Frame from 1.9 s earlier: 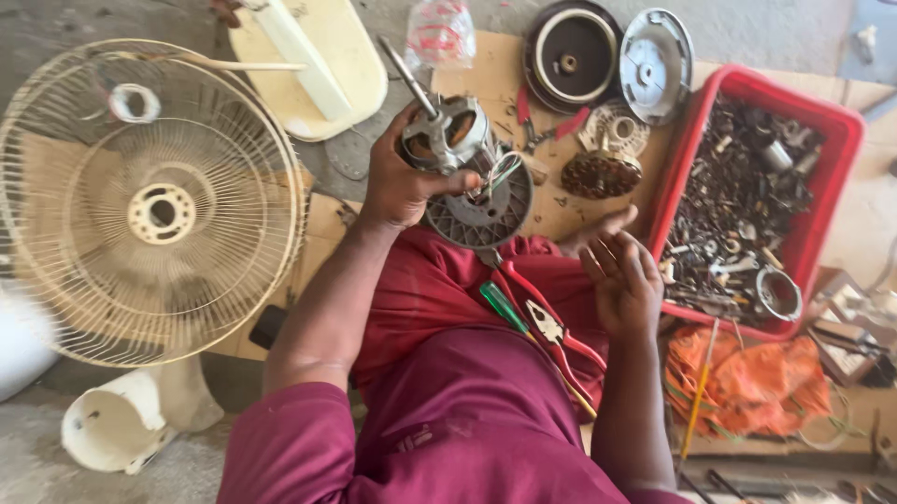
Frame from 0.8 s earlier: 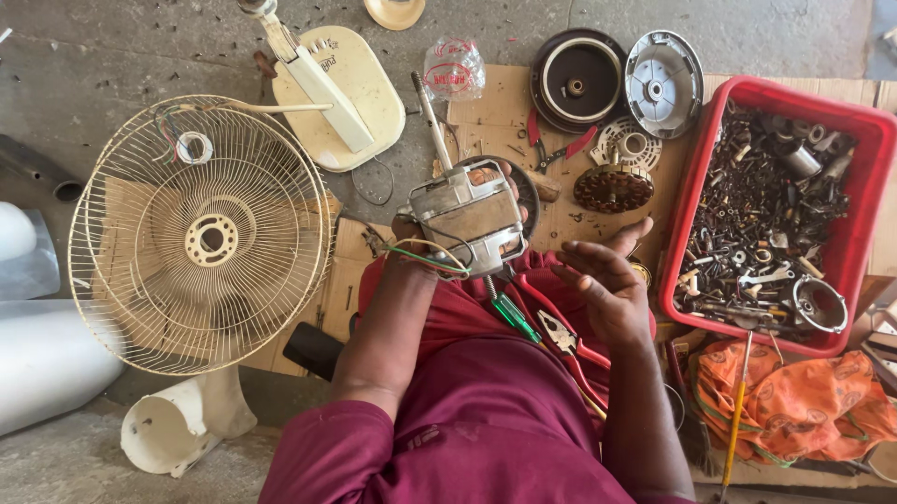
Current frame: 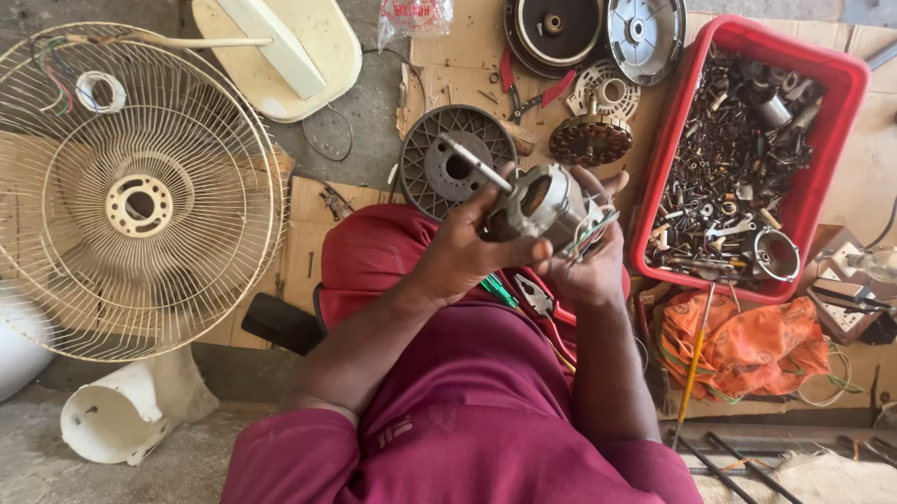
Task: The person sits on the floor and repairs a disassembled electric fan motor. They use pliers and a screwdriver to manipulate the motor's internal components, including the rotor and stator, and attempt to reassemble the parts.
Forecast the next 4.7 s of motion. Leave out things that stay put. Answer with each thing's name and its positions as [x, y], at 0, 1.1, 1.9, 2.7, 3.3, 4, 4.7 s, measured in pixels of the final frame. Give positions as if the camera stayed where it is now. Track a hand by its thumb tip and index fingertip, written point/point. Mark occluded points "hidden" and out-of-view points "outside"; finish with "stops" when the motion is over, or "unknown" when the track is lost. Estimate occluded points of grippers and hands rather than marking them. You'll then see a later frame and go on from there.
fan motor body with copper windings and shaft: [549, 210] [498, 194] [502, 220] [528, 201] [524, 198] [513, 203] [493, 206]
silver motor end cover: [527, 200] [472, 175] [493, 205] [527, 187] [521, 184] [510, 189] [477, 178]
left hand: [537, 249]/[538, 185] [494, 198]/[480, 142] [492, 273]/[488, 153] [531, 245]/[507, 154] [534, 236]/[503, 141] [539, 240]/[496, 150] [466, 169]/[500, 165]
right hand: [551, 266]/[573, 172] [500, 277]/[543, 172] [535, 269]/[506, 246] [525, 260]/[508, 255] [522, 263]/[500, 248] [521, 268]/[513, 265] [581, 239]/[560, 189]

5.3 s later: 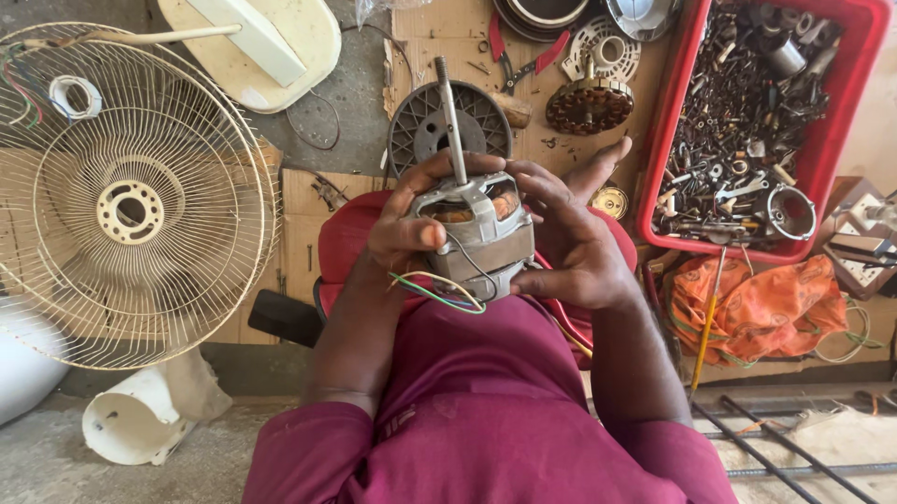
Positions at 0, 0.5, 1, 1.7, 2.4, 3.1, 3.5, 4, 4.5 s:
fan motor body with copper windings and shaft: [479, 238] [474, 239] [482, 218] [522, 237] [491, 225] [469, 201] [458, 195] [446, 208] [435, 171]
silver motor end cover: [469, 203] [467, 207] [483, 210] [549, 224] [504, 213] [490, 188] [490, 202] [466, 210] [458, 172]
left hand: [433, 235]/[493, 162] [431, 233]/[486, 161] [516, 282]/[491, 155] [559, 317]/[514, 168] [525, 270]/[492, 168] [492, 242]/[477, 135] [401, 169]/[461, 159] [419, 175]/[452, 173] [400, 130]/[437, 126]
right hand: [517, 297]/[520, 181] [521, 319]/[514, 186] [560, 201]/[482, 195] [606, 205]/[532, 175] [544, 184]/[478, 196] [465, 225]/[468, 157] [464, 252]/[499, 143] [442, 257]/[469, 155] [435, 214]/[463, 124]

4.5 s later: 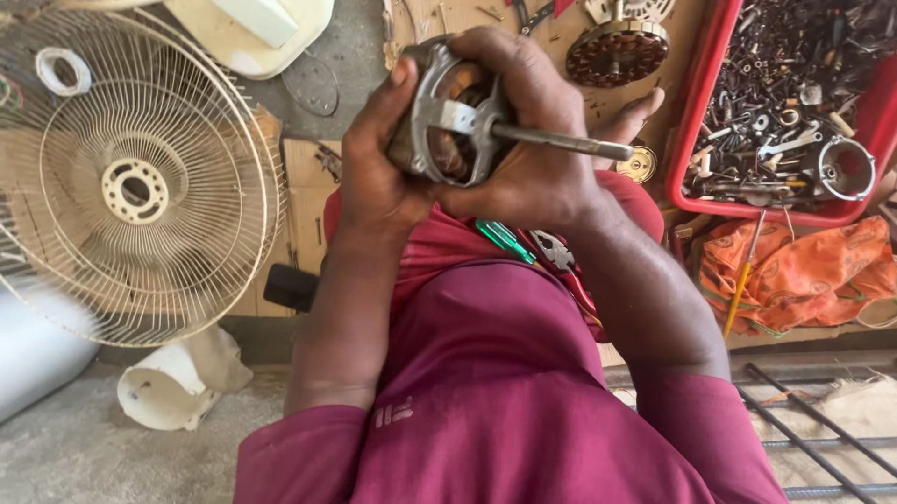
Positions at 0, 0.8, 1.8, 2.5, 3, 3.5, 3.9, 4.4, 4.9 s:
fan motor body with copper windings and shaft: [437, 119] [460, 111] [452, 109] [459, 90] [455, 101] [460, 104] [460, 101] [454, 101] [458, 108]
silver motor end cover: [465, 119] [485, 111] [461, 90] [464, 64] [461, 76] [467, 80] [466, 77] [462, 75] [466, 86]
small yellow-handled screwdriver: hidden hidden hidden [684, 113] [505, 162] [520, 157] [522, 153] [530, 161] [542, 136]
left hand: [392, 67]/[440, 58] [421, 77]/[466, 69] [401, 71]/[434, 65] [410, 49]/[441, 47] [408, 58]/[437, 59] [412, 66]/[437, 60] [410, 66]/[439, 62] [407, 66]/[429, 57] [412, 73]/[438, 66]
right hand: [439, 171]/[466, 58] [465, 173]/[494, 47] [630, 145]/[635, 148] [693, 116]/[704, 86] [503, 180]/[504, 153] [519, 178]/[520, 144] [522, 174]/[514, 143] [528, 178]/[523, 146] [545, 158]/[533, 129]

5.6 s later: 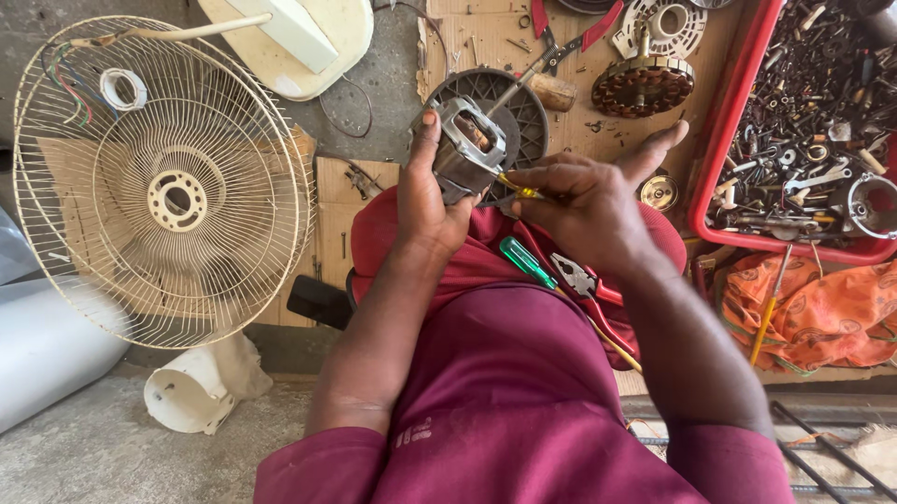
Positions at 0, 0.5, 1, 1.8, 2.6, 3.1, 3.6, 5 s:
fan motor body with copper windings and shaft: [467, 150] [468, 152] [466, 150] [465, 145] [491, 218] [512, 236] [499, 220] [473, 209]
silver motor end cover: [475, 132] [476, 134] [476, 131] [474, 126] [523, 224] [544, 248] [560, 245] [550, 247]
small yellow-handled screwdriver: [519, 189] [512, 199] [499, 204] [495, 203] hidden hidden hidden hidden
left hand: [424, 119]/[452, 110] [426, 122]/[450, 113] [423, 119]/[448, 110] [418, 115]/[446, 102] [465, 185]/[481, 146] [493, 189]/[519, 170] [485, 177]/[514, 161] [480, 197]/[456, 130]
right hand: [515, 211]/[509, 179] [509, 215]/[506, 187] [490, 217]/[495, 192] [482, 212]/[490, 185] [605, 295]/[638, 223] [504, 297]/[553, 185] [530, 299]/[574, 172] [528, 288]/[564, 180]

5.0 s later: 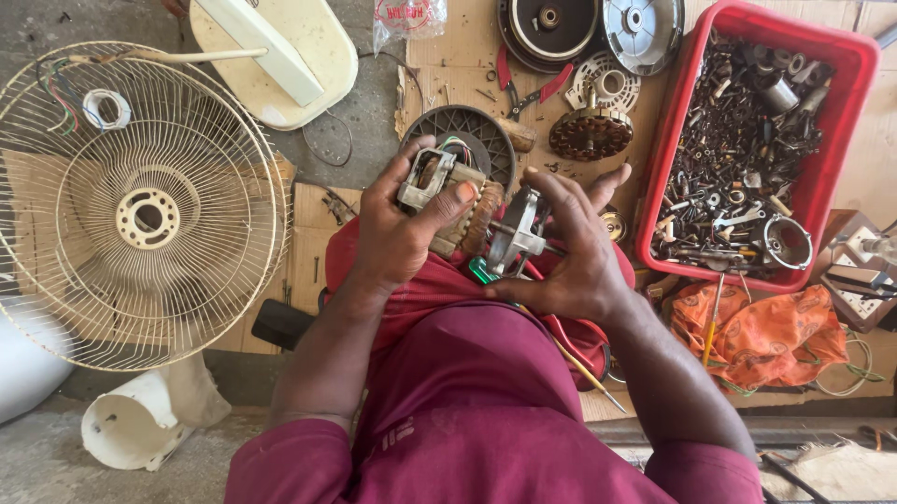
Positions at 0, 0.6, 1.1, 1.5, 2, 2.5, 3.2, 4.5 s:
fan motor body with copper windings and shaft: [451, 204] [454, 203] [457, 206] [455, 207] [463, 212] [464, 204] [462, 199] [412, 217]
silver motor end cover: [517, 235] [530, 229] [542, 237] [541, 242] [526, 225] [524, 216] [503, 220] [488, 160]
left hand: [459, 190]/[437, 140] [454, 184]/[445, 151] [450, 188]/[444, 153] [450, 189]/[444, 149] [436, 186]/[443, 156] [459, 208]/[451, 170] [487, 231]/[470, 180] [348, 188]/[387, 174]
right hand: [498, 274]/[528, 176] [506, 280]/[536, 177] [522, 282]/[558, 194] [526, 293]/[544, 189] [511, 279]/[536, 167] [509, 275]/[535, 160] [488, 270]/[528, 167] [491, 162]/[497, 144]

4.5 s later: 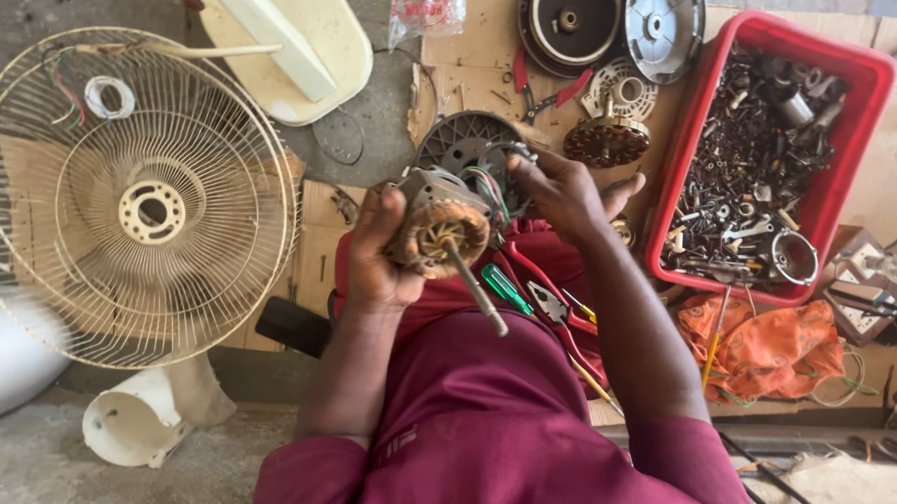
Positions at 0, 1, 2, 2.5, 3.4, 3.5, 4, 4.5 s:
fan motor body with copper windings and shaft: [440, 228] [463, 205] [433, 220] [435, 223] [447, 217] [458, 214] [472, 209] [477, 210]
silver motor end cover: [507, 171] [517, 166] [517, 166] [517, 166] [715, 231] [669, 222] [596, 212] [595, 216]
left hand: [379, 196]/[416, 182] [450, 182]/[427, 168] [397, 185]/[415, 184] [374, 184]/[409, 176] [409, 179]/[412, 169] [418, 178]/[418, 170] [442, 175]/[423, 174] [449, 173]/[431, 169]
right hand: [512, 174]/[517, 155] [499, 229]/[508, 214] [703, 382]/[700, 373] [668, 258]/[671, 242] [807, 222]/[713, 191] [739, 200]/[665, 179] [654, 213]/[620, 158] [596, 262]/[630, 159]

